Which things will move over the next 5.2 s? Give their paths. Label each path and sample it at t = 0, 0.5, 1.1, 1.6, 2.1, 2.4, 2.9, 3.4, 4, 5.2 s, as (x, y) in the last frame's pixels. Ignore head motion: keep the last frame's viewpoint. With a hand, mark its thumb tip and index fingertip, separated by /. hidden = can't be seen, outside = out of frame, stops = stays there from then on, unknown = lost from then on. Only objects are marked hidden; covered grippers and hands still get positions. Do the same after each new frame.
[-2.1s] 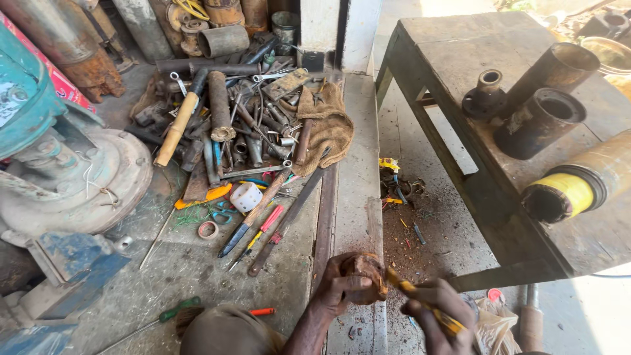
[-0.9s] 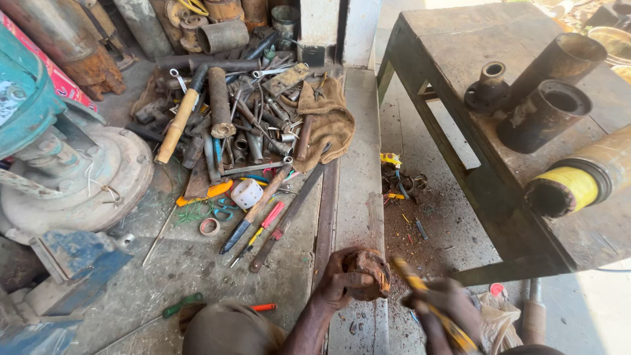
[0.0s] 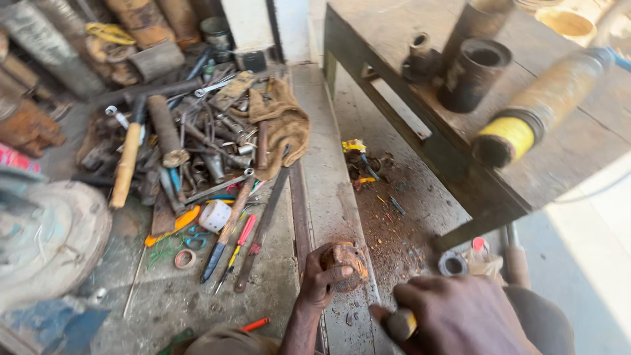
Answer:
yellow utility knife: (400, 323) outside (429, 272) (386, 272) (388, 281) (385, 277) (388, 273) (400, 275) (383, 270) (406, 280)
left hand: (350, 271)/(352, 249) (349, 272)/(348, 250) (341, 271)/(339, 249) (350, 277)/(346, 262) (352, 275)/(347, 256) (355, 275)/(349, 259) (352, 273)/(350, 256) (354, 275)/(350, 259) (350, 273)/(347, 252) (349, 276)/(348, 252)
right hand: (391, 317)/(422, 319) outside/(384, 353) (414, 279)/(406, 256) (382, 268)/(380, 265) (378, 284)/(373, 281) (379, 279)/(376, 271) (381, 274)/(380, 268) (389, 262)/(387, 257) (380, 269)/(379, 267) (413, 267)/(405, 262)

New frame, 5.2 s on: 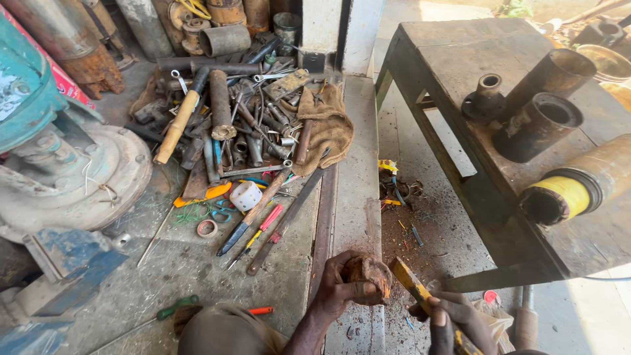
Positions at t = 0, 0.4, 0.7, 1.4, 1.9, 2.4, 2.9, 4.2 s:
yellow utility knife: (432, 308) (415, 298) (422, 302) (429, 305) (438, 302) (432, 301) (418, 293) (413, 296)
left hand: (369, 288)/(371, 264) (379, 296)/(374, 268) (379, 299)/(374, 268) (377, 296)/(371, 266) (374, 285)/(372, 266) (374, 286)/(372, 261) (374, 287)/(370, 265) (363, 278)/(362, 254)
right hand: (442, 297)/(434, 289) (416, 294)/(410, 300) (421, 297)/(409, 302) (435, 296)/(423, 287) (433, 290)/(429, 286) (425, 289)/(421, 284) (410, 286)/(404, 284) (405, 291)/(403, 292)

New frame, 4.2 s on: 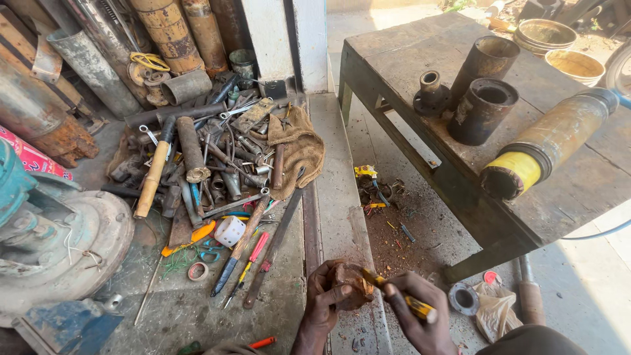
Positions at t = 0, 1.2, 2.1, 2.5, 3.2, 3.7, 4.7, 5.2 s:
rusty round metal part: (351, 285) (352, 283) (352, 283) (355, 282) (349, 276) (349, 277) (372, 277) (352, 294)
yellow utility knife: (398, 295) (414, 305) (404, 297) (445, 296) (409, 302) (399, 300) (399, 276) (391, 290)
left hand: (351, 286)/(348, 263) (351, 291)/(349, 266) (368, 300)/(357, 267) (362, 303)/(355, 266) (357, 288)/(349, 257) (361, 283)/(348, 263) (362, 277)/(360, 249) (335, 268)/(341, 271)
right hand: (390, 291)/(389, 293) (406, 296)/(402, 293) (404, 287)/(403, 302) (460, 279)/(436, 282) (406, 291)/(399, 296) (390, 289)/(397, 301) (397, 284)/(392, 280) (386, 288)/(386, 269)

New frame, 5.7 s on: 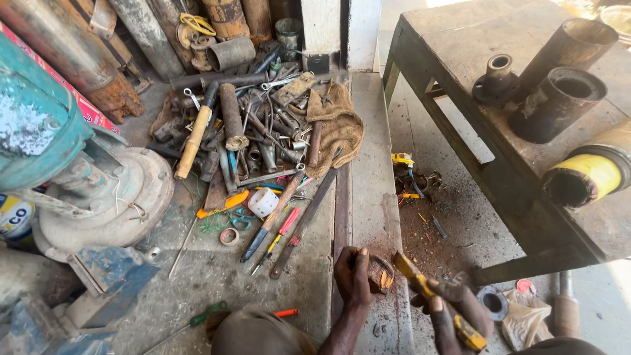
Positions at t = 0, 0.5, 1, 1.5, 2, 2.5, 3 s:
yellow utility knife: (439, 301) (432, 295) (425, 294) (409, 296) (409, 297) (436, 292) (432, 287)
right hand: (439, 289)/(431, 285) (431, 285)/(420, 285) (422, 290)/(415, 293) (406, 296)/(405, 301) (407, 297)/(407, 295) (432, 286)/(430, 287) (424, 286)/(421, 286)

